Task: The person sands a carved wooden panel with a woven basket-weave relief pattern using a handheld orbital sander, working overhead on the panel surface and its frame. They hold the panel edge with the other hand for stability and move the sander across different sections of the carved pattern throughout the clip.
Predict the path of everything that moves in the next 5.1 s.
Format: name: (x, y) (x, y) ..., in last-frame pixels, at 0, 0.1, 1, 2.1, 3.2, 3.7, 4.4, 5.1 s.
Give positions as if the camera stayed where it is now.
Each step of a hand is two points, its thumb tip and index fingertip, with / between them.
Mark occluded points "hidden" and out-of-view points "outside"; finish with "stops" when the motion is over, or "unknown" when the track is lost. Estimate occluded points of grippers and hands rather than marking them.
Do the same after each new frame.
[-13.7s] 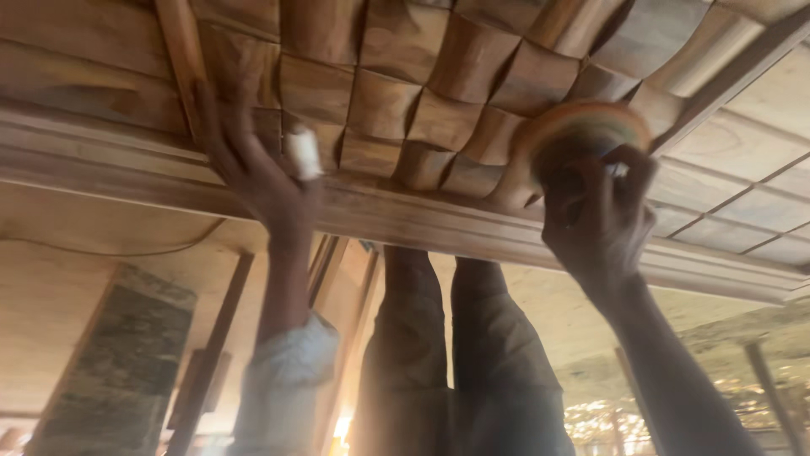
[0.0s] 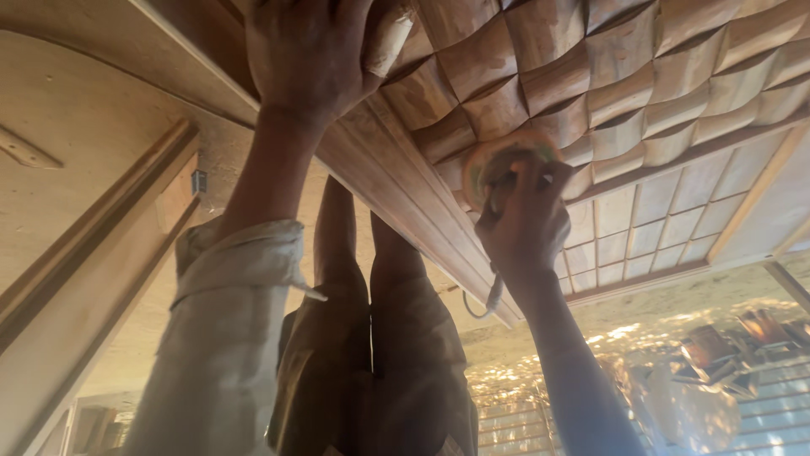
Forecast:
orbital sander with orange disc: (511, 175) (512, 173) (528, 166) (509, 178) (458, 159) (497, 184) (492, 183) (508, 172)
right hand: (488, 196)/(516, 167) (490, 195)/(517, 168) (504, 191)/(546, 156) (474, 201)/(512, 159) (423, 178)/(454, 164) (476, 187)/(504, 188) (473, 189)/(514, 189) (491, 178)/(528, 180)

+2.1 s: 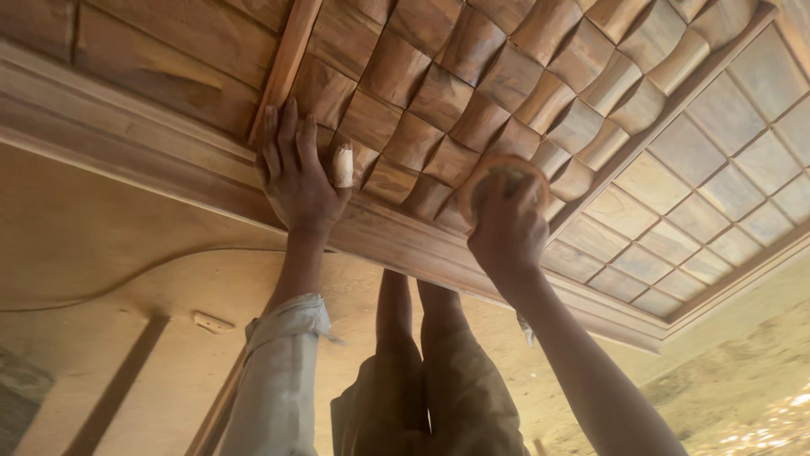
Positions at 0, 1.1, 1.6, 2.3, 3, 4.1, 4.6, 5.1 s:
orbital sander with orange disc: (502, 190) (438, 195) (482, 199) (480, 200) (489, 186) (522, 166) (506, 175) (491, 185)
left hand: (348, 146)/(309, 115) (323, 168)/(295, 133) (329, 166)/(296, 133) (333, 168)/(295, 135) (336, 166)/(297, 134) (339, 169)/(300, 137) (335, 108)/(304, 84) (323, 100)/(288, 76)
right hand: (484, 222)/(495, 174) (418, 222)/(432, 200) (465, 209)/(487, 199) (467, 213)/(500, 196) (478, 196)/(510, 184) (507, 172)/(546, 171) unknown

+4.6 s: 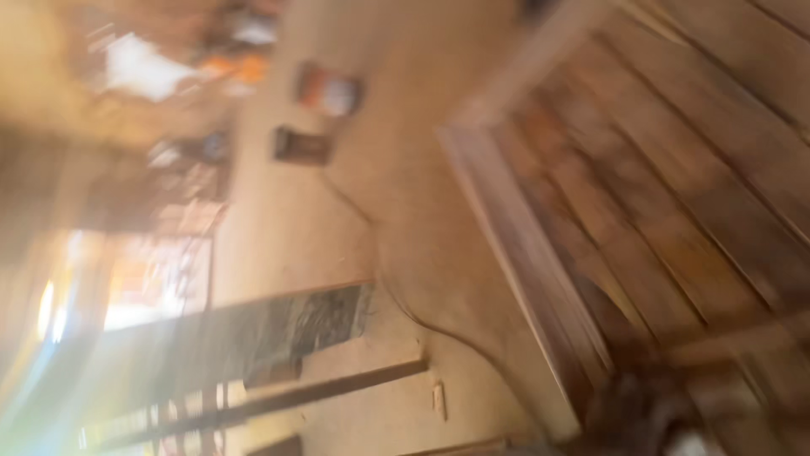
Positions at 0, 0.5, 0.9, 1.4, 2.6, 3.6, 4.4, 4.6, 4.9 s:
left hand: (701, 421)/(684, 377) (693, 403)/(672, 358) (658, 451)/(640, 393) outside/(643, 403) outside/(654, 397) outside/(650, 398) outside/(660, 403) stops

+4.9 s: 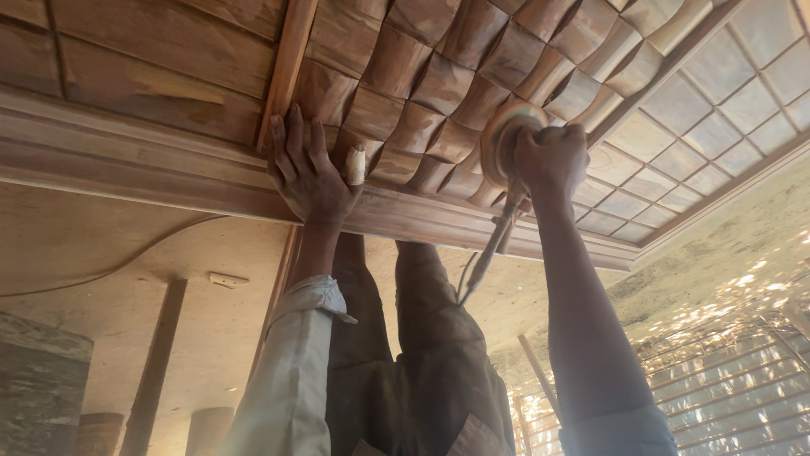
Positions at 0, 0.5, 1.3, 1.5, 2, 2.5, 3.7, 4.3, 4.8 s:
orbital sander with orange disc: (520, 144) (512, 141) (550, 84) (551, 112) (529, 117) (529, 114) (534, 113) (535, 114) (522, 128)
right hand: (524, 131)/(554, 137) (516, 131)/(547, 136) (547, 79)/(583, 88) (550, 103)/(578, 113) (518, 116)/(551, 125) (517, 115)/(552, 119) (521, 112)/(559, 116) (525, 111)/(561, 111) unknown

